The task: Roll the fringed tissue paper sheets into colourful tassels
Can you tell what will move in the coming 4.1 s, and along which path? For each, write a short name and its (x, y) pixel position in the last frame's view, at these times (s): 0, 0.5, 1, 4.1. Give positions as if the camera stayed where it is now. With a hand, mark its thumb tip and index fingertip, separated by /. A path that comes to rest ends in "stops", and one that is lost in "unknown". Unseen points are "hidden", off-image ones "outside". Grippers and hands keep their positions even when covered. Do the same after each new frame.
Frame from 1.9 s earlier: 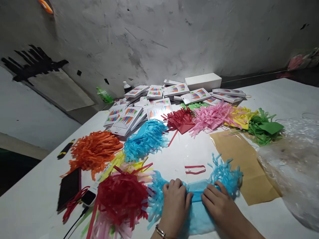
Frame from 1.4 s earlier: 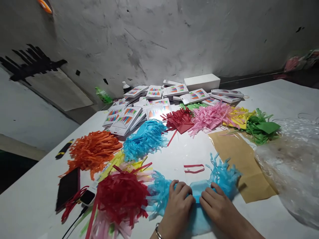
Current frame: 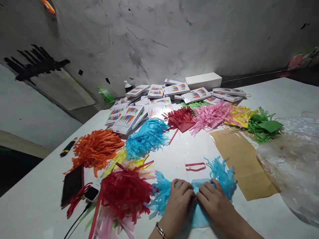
left hand: (193, 195)/(196, 198) (192, 196)/(196, 199) (197, 195)/(197, 200) (291, 161)/(297, 163)
right hand: (201, 195)/(198, 200) (214, 194)/(209, 199) (210, 197)/(204, 201) unknown

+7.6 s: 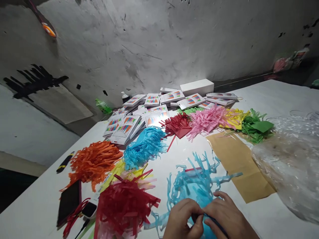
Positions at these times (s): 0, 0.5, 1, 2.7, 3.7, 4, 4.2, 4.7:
light blue fringed tissue sheet: (205, 222) (202, 223) hidden (153, 174) stops
light blue fringed tissue sheet: (192, 187) (192, 187) (192, 187) (202, 199) (200, 206) (201, 202) (200, 203) (200, 208)

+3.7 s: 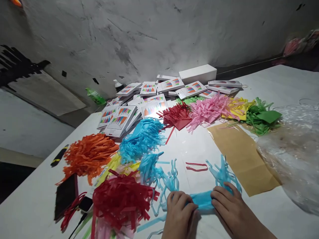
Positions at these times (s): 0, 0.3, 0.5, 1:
left hand: (193, 206)/(198, 208) (189, 194)/(192, 199) (190, 192)/(192, 198) (194, 200)/(198, 208)
right hand: (217, 204)/(209, 206) (213, 191)/(211, 195) (214, 197)/(205, 195) (211, 204)/(207, 209)

